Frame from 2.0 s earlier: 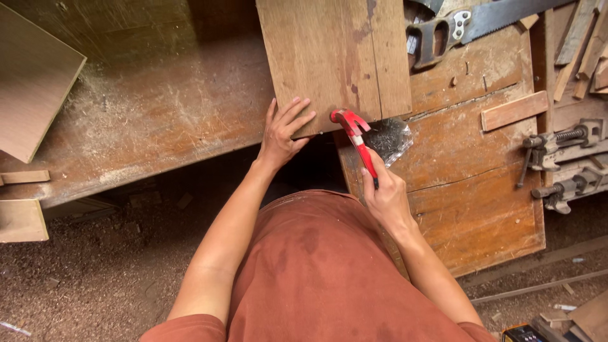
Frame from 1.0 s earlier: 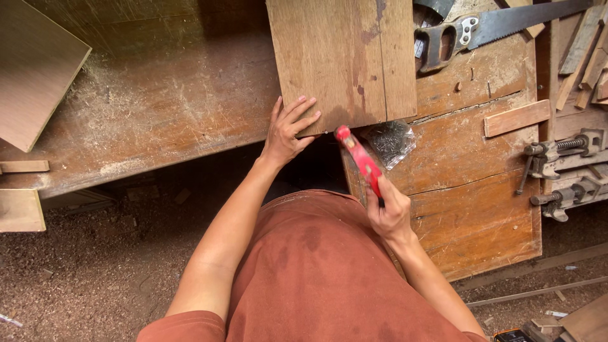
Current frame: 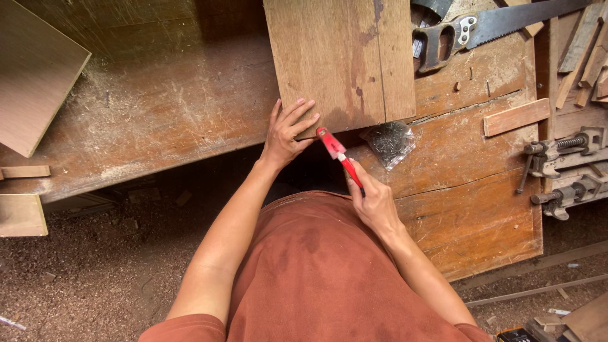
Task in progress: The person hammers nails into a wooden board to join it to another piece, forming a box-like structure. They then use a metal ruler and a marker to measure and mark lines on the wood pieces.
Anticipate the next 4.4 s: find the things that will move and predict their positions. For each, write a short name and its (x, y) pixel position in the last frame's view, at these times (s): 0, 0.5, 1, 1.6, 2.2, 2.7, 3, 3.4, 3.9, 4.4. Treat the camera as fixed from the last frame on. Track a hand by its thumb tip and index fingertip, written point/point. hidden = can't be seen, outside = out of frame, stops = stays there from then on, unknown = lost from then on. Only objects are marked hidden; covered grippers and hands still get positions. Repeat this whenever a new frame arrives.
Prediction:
red claw hammer: (343, 160) (377, 170) (365, 162) (349, 163) (345, 167) (384, 162) (351, 164) (364, 166) (357, 162) (351, 165)
wooden box assembly: (341, 57) (341, 55) (341, 56) (338, 53) (337, 53) (337, 53) (336, 52) (340, 49) (329, 49) (327, 48)
left hand: (315, 141)/(318, 117) (316, 142)/(319, 117) (313, 143)/(318, 117) (314, 143)/(317, 120) (316, 143)/(314, 118) (317, 143)/(315, 121) (316, 141)/(314, 120) (317, 145)/(298, 107) (312, 148)/(315, 141) (319, 153)/(320, 135)
right hand: (353, 181)/(354, 158) (369, 190)/(372, 176) (367, 186)/(371, 172) (355, 183)/(355, 172) (353, 182)/(355, 174) (376, 183)/(379, 171) (356, 181)/(357, 175) (361, 181)/(363, 176) (352, 179)/(353, 181) (344, 183)/(346, 181)

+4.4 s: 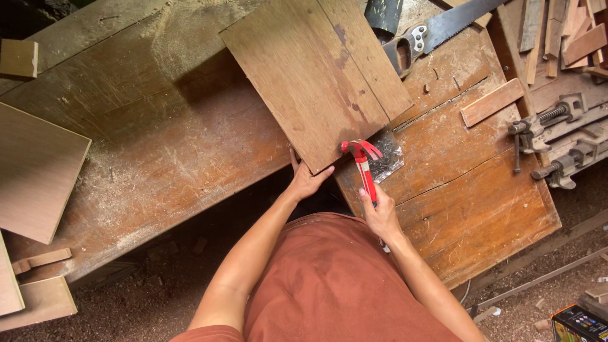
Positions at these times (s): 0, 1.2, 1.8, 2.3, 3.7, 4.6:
red claw hammer: (365, 173) (375, 180) (366, 178) (361, 181) (384, 172) (375, 169)
left hand: (333, 169)/(329, 152) (330, 173)/(325, 160) (328, 175)/(328, 162) (328, 175)/(327, 161) (277, 160)/(275, 152) (280, 161)/(269, 144)
right hand: (363, 191)/(364, 189) (377, 196)/(378, 195) (372, 195)/(376, 195) (366, 197)/(371, 195) (378, 186)/(380, 190) (374, 184)/(375, 185)

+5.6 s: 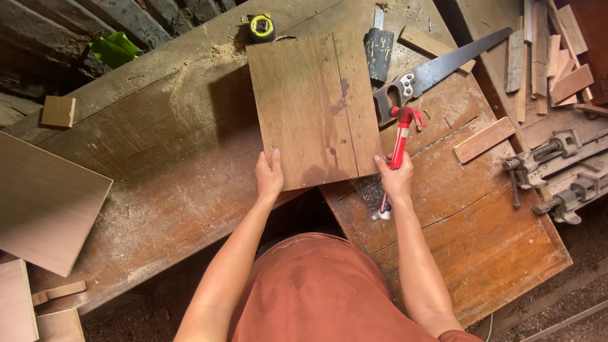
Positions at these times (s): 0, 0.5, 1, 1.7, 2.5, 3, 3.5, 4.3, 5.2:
red claw hammer: (399, 149) (379, 159) (273, 162) (279, 154) (277, 154) (279, 149) (308, 145) (316, 158) (306, 148)
wooden box assembly: (314, 109) (295, 105) (235, 98) (198, 106) (208, 125) (203, 122) (224, 120) (227, 122) (210, 116)
left hand: (277, 151)/(275, 154) (263, 157)/(253, 140) (243, 179)/(221, 145) (193, 187)/(202, 172) (218, 194)/(229, 196) (228, 199)/(232, 192) (255, 203)/(255, 191) (256, 207)/(261, 210) (219, 193)/(214, 213)
right hand: (377, 158)/(389, 158) (352, 181)/(363, 173) (254, 190)/(259, 179) (256, 172)/(261, 166) (258, 171)/(263, 157) (257, 167)/(267, 151) (277, 157)/(300, 150) (294, 160)/(315, 149) (298, 158)/(308, 143)

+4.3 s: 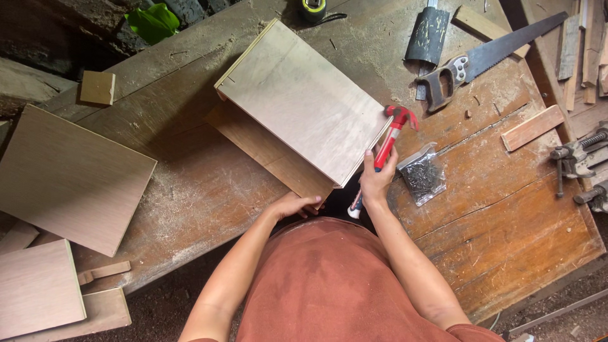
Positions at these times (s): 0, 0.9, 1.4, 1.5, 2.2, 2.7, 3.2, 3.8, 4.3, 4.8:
red claw hammer: (385, 150) (369, 139) (372, 135) (372, 136) (355, 145) stops
wooden box assembly: (297, 109) (278, 102) (284, 90) stops
metal ruler: (427, 46) (427, 46) (427, 46) (427, 46) (429, 45) (439, 41) (436, 53) (346, 97) (207, 159) (121, 225)
black paint-stained pipe piece: (427, 36) (427, 36) (427, 36) (427, 36) (427, 36) (427, 36) (433, 37) (343, 17) stops
left hand: (319, 198)/(320, 201) (281, 182)/(274, 202) (296, 153)/(290, 175) (316, 153)/(306, 172) (395, 110)/(401, 96) (405, 107)/(403, 97) (406, 109)/(404, 99) (349, 131)/(345, 128) (236, 178)/(240, 177) (152, 233)/(158, 231)
right hand: (367, 151)/(390, 141) (365, 150)/(376, 134) (365, 150)/(377, 131) (365, 149)/(377, 132) (404, 104)/(416, 85) (412, 95)/(424, 97) (407, 99)/(413, 102) (352, 164)/(355, 162) (258, 200)/(262, 195) (163, 227)/(166, 212)

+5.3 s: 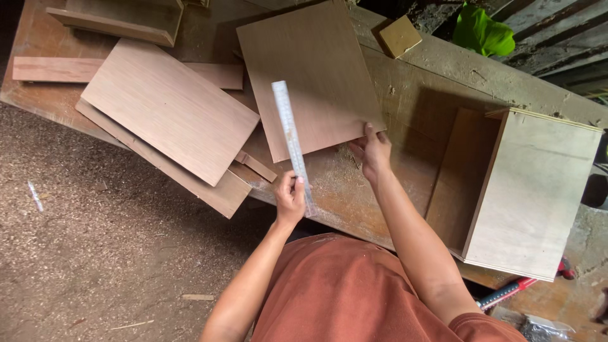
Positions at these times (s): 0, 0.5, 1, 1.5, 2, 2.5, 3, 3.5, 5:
metal ruler: (294, 147) (290, 137) (334, 142) (359, 151) (399, 178) (401, 211) (426, 277) (436, 335) (447, 324)
large brown plywood panel: (310, 80) (388, 89) (402, 116) (379, 114) (344, 82) stops
left hand: (302, 176)/(303, 175) (301, 169)/(303, 169) (329, 169)/(330, 170) (346, 174)/(345, 174) (378, 194)/(377, 192) (388, 212)/(384, 212) (409, 272)/(402, 269) (424, 327)/(418, 322) (446, 318)/(444, 305)
right hand: (370, 123)/(369, 124) (463, 124)/(460, 122) (470, 164)/(458, 165) (404, 186)/(398, 187) (424, 226)/(451, 223) (414, 259)/(450, 252) (441, 327)/(471, 325) outside (433, 333)/(429, 322)

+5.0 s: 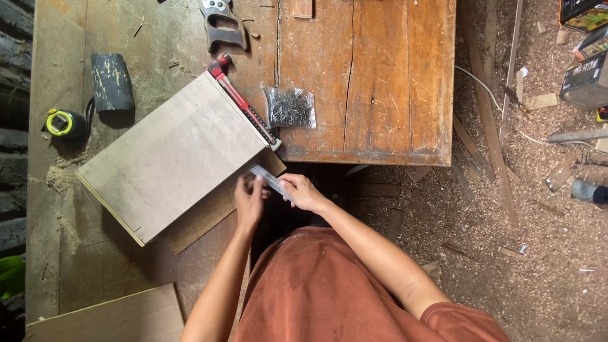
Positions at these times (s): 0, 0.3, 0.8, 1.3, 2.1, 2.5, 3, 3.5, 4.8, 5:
metal ruler: (263, 175) (248, 191) (244, 212) (246, 202) (276, 181) (268, 183) (277, 186) (277, 186) hidden hidden
left hand: (258, 177)/(253, 173) (235, 188)/(232, 189) (235, 216)/(229, 213) (226, 208)/(217, 209) (250, 203)/(259, 201) (234, 217)/(241, 211) (264, 247)/(270, 240) (317, 274)/(319, 265) (375, 303)/(374, 296) (365, 280)/(365, 274)
right hand: (280, 182)/(275, 184) (268, 192)/(265, 195) (247, 208)/(251, 206) (264, 199)/(265, 194) (308, 169)/(307, 150) (306, 175)/(305, 158) (321, 214)/(320, 192) (381, 235)/(377, 217) (396, 277)/(388, 266) (383, 252)/(380, 245)

